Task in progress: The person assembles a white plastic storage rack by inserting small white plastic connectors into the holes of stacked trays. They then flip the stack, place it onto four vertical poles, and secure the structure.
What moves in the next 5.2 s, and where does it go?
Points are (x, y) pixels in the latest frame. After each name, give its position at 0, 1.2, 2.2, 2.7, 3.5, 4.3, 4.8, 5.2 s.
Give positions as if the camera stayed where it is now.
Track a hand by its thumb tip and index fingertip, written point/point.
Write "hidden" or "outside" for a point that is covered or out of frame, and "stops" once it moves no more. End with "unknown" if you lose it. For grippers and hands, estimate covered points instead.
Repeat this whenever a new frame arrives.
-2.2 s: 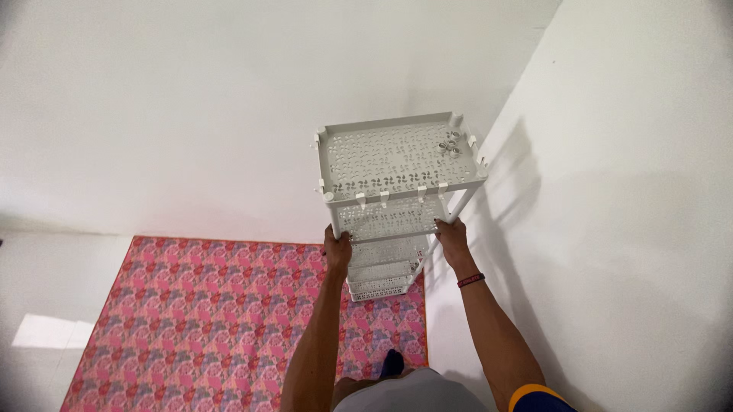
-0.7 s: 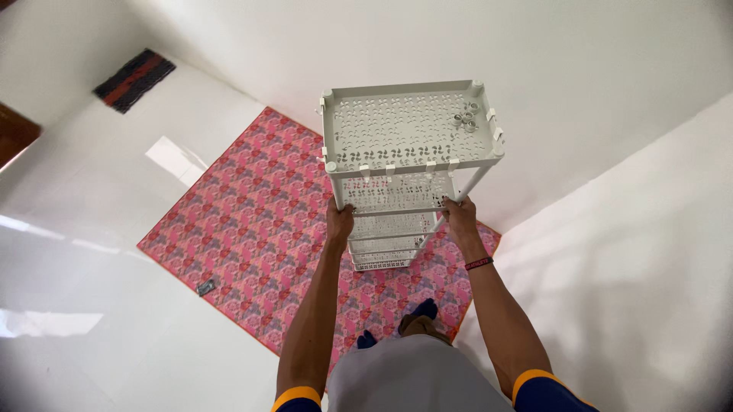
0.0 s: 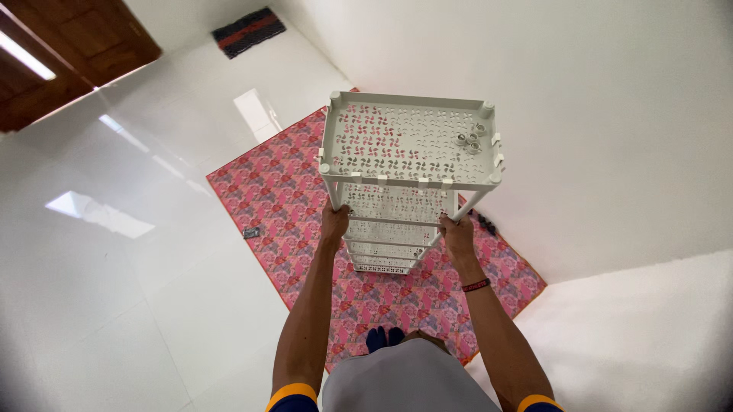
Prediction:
white plastic tiered storage rack: (403, 177) (404, 152) (383, 162) (369, 163) (352, 158) (348, 158) (350, 152) (348, 158)
left hand: (346, 207)/(344, 197) (368, 206)/(364, 202) (354, 224)/(346, 217) (344, 225)/(337, 219) (334, 220)/(327, 216) (329, 218)/(317, 212) (334, 210)/(318, 212) (329, 214)/(320, 213)
right hand: (442, 217)/(444, 215) (453, 167)/(458, 168) (430, 179)/(436, 177) (420, 178)/(425, 175) (402, 168)/(406, 164) (396, 166)/(396, 167) (394, 155)/(390, 145) (394, 163)/(387, 153)

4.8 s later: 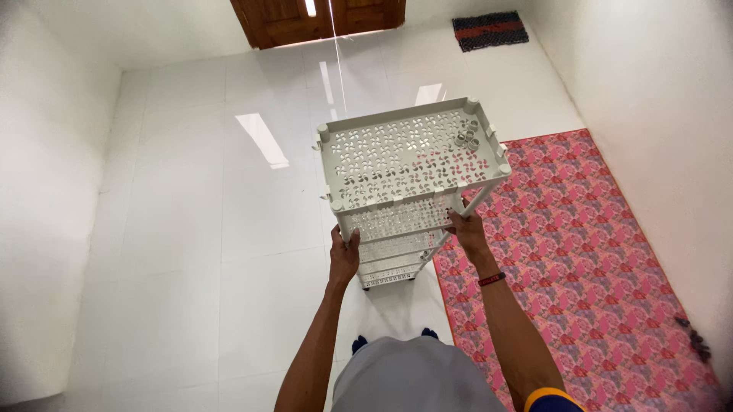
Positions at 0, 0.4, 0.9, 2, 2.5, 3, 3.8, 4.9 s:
small white plastic hook: (372, 205) (372, 205) (372, 205) (372, 205) (372, 205) (372, 205) (379, 201) (380, 160)
left hand: (355, 232)/(345, 226) (352, 232)/(348, 228) (357, 233)/(352, 228) (357, 235)/(345, 224) (359, 240)/(316, 224) (380, 222)/(358, 202) (379, 210)/(371, 198) (380, 210)/(370, 200)
right hand: (451, 213)/(457, 200) (448, 220)/(449, 207) (450, 215)/(454, 199) (456, 213)/(458, 216) (462, 222)/(493, 208) (393, 215)/(394, 197) (381, 204)/(379, 195) (380, 161)/(378, 150)

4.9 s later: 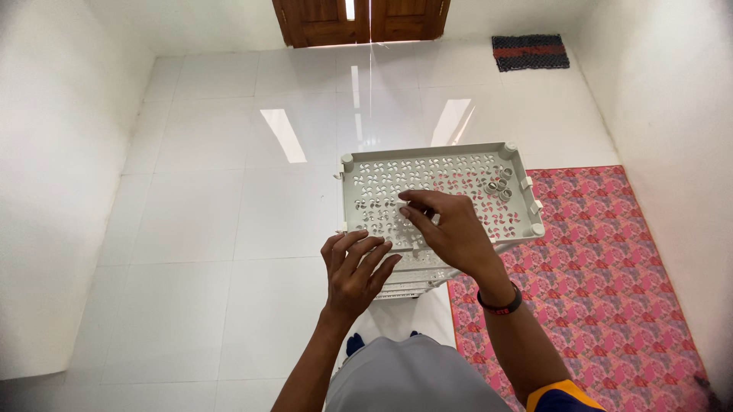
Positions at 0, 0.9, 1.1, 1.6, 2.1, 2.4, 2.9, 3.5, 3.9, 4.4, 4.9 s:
small white plastic hook: (403, 206) (386, 219) stops
small white plastic hook: hidden (414, 252) (414, 252) (413, 251) (414, 253) (413, 253) (414, 252) (405, 219) stops
left hand: (396, 256)/(388, 246) (406, 261)/(403, 249) (414, 265)/(404, 249) (404, 258)/(404, 248) (407, 260)/(404, 250) (408, 260)/(404, 249) (410, 261)/(404, 249) (415, 265)/(399, 249) (415, 264)/(400, 249) (420, 261)/(409, 248) (459, 268)/(448, 248)
right hand: (403, 210)/(402, 195) (417, 267)/(417, 242) (419, 262)/(416, 242) (420, 259)/(418, 243) (421, 258)/(417, 245) (423, 258)/(418, 246) (423, 256)/(420, 244) (410, 222)/(411, 216) (406, 209)/(410, 211) (434, 214)/(433, 207) (469, 246)/(466, 238)

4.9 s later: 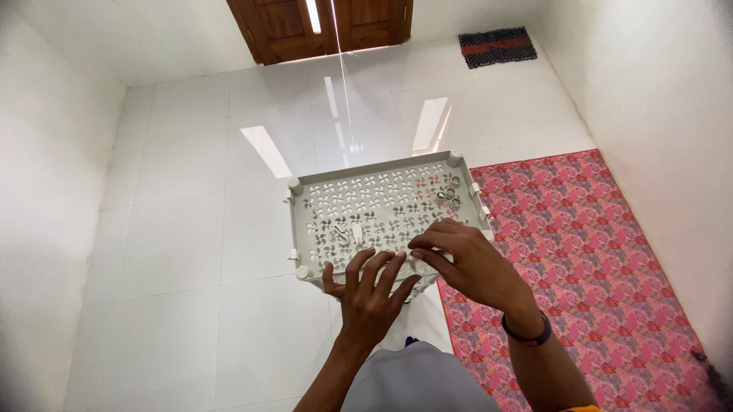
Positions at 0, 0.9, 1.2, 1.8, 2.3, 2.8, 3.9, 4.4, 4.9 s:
white plastic tiered storage rack: (387, 228) (402, 223) (395, 225) stops
small white plastic hook: (412, 254) (421, 259) (418, 259) (418, 263) (416, 259) (418, 257) (388, 227) (383, 233) (383, 233)
left hand: (414, 275)/(400, 256) (404, 268)/(401, 254) (406, 265)/(402, 254) (410, 269)/(408, 255) (408, 267)/(400, 256) (411, 268)/(401, 261) (410, 263)/(400, 261) (417, 265)/(408, 263) (431, 272)/(413, 256)
right hand: (415, 253)/(413, 246) (416, 267)/(416, 255) (417, 267)/(415, 254) (420, 266)/(418, 255) (418, 265)/(416, 254) (418, 266)/(416, 254) (392, 231)/(390, 225) (426, 224)/(420, 210) (444, 257)/(437, 242)

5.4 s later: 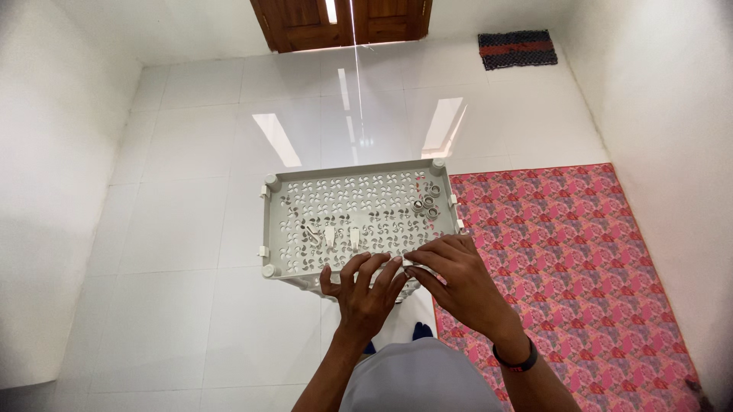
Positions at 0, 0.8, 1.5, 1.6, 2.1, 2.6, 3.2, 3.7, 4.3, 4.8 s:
small white plastic hook: (407, 262) (407, 264) (408, 264) (409, 264) (404, 238) (388, 231) (383, 239) stops
left hand: (404, 271)/(397, 259) (404, 270)/(400, 258) (404, 271)/(400, 259) (406, 272)/(399, 261) (406, 272)/(396, 264) (402, 272)/(400, 261) (404, 270)/(402, 261) (419, 270)/(416, 262) (461, 255)/(454, 237) (500, 244)/(478, 222)
right hand: (411, 272)/(409, 256) (409, 270)/(410, 259) (411, 270)/(410, 258) (412, 269)/(411, 259) (409, 243)/(405, 233) (387, 229)/(390, 226) (423, 218)/(420, 211) (469, 217)/(468, 209) (486, 223)/(483, 215) (500, 215)/(494, 204)

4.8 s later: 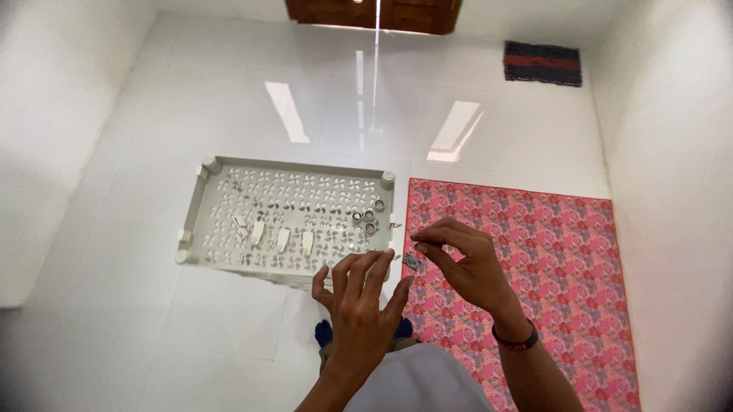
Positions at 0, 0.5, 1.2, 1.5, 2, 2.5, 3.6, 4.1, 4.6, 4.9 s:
small white plastic hook: (258, 232) (258, 232) (258, 232) (258, 232) (258, 232) (258, 232) (258, 232) (258, 232) (285, 230) (300, 233)
small white plastic hook: (308, 241) (308, 241) (308, 241) (308, 241) (308, 241) (308, 241) (308, 241) (308, 241) (308, 241) (326, 236)
small white plastic hook: (396, 256) (402, 251) (415, 247) (422, 253) (422, 250) (420, 248) (384, 228) (346, 237) (340, 246) (331, 244)
left hand: (409, 280)/(389, 253) (409, 270)/(392, 246) (421, 255)/(411, 244) (422, 258)/(420, 245) (425, 260)/(422, 257) (424, 257)/(419, 258) (391, 242)/(384, 227) (318, 258)/(307, 247) (281, 257)/(272, 239) (290, 259)/(286, 230)
right hand: (418, 249)/(414, 236) (414, 253)/(405, 242) (432, 249)/(426, 240) (439, 257)/(437, 248) (441, 254)/(436, 246) (440, 251)/(436, 246) (401, 229)/(387, 217) (348, 238)/(342, 231) (346, 250)/(336, 237) (337, 244)/(325, 239)

